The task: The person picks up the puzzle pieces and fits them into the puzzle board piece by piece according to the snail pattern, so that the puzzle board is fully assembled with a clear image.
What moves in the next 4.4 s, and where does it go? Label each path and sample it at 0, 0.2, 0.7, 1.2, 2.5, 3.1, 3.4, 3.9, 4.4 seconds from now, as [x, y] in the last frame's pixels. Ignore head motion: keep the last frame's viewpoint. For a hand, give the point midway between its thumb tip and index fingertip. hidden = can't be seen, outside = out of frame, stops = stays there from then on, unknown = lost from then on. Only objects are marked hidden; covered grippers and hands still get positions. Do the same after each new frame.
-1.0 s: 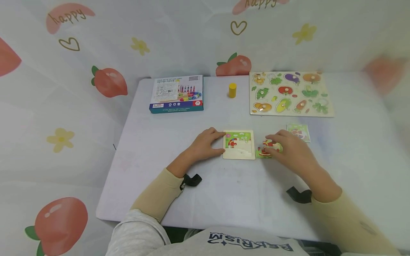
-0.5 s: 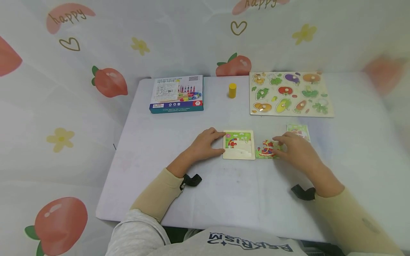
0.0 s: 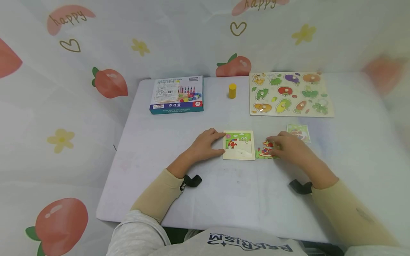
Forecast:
red and white snail shell center puzzle piece: [268, 144] [268, 144] [267, 144] [267, 144] [256, 134] [241, 138] [238, 141] [237, 144] [236, 144]
right hand: [267, 148] [268, 148] [268, 147] [269, 147] [258, 136] [243, 140] [240, 142] [240, 146] [238, 146]

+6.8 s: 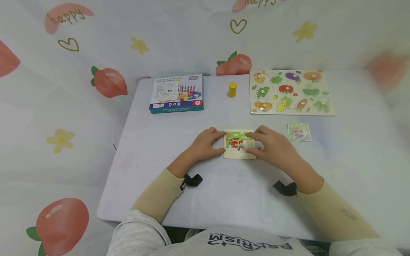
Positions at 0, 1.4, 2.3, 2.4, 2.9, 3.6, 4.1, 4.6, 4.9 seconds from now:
pale green snail head puzzle piece: [279, 144] [279, 144] [279, 144] [278, 144] [282, 142] [280, 135] [266, 134] [254, 138] [250, 141]
right hand: [245, 145] [279, 148] [279, 146] [279, 146] [285, 145] [282, 138] [267, 137] [255, 140] [251, 143]

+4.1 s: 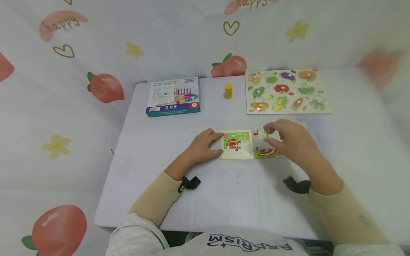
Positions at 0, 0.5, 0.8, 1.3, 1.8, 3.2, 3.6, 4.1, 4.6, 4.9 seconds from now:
pale green snail head puzzle piece: [262, 134] [251, 138] [247, 141] [245, 142] stops
right hand: [264, 137] [251, 140] [248, 143] [246, 145] [245, 146] [250, 149] [256, 153] [259, 156] [262, 156] [263, 155]

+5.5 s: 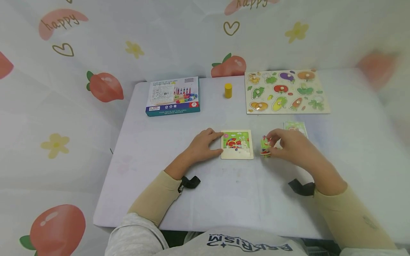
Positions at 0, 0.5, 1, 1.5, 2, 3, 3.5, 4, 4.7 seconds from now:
green corner puzzle piece with red tab: [265, 143] [262, 133] [246, 132] [230, 141] [228, 149] [227, 152] stops
right hand: [268, 147] [264, 137] [247, 135] [233, 143] [228, 151] [226, 156] [230, 156] [245, 153] [265, 152]

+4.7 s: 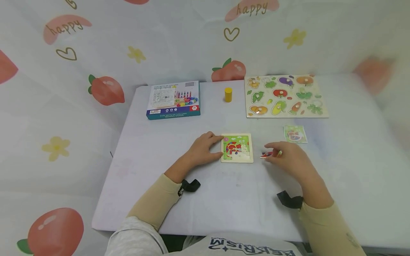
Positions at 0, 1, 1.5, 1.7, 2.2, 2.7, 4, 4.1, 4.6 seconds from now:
purple and red striped shell puzzle piece: [267, 155] [266, 155] [271, 150] [273, 146] [275, 138] [270, 132] [242, 142] [239, 144] [236, 150]
right hand: [265, 155] [268, 159] [271, 155] [273, 151] [276, 142] [271, 136] [244, 144] [242, 146] [237, 153]

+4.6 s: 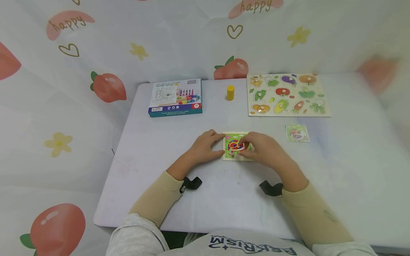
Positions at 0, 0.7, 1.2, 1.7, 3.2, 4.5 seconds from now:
right hand: [239, 151] [239, 154] [238, 156] [238, 157] [245, 150] [276, 147]

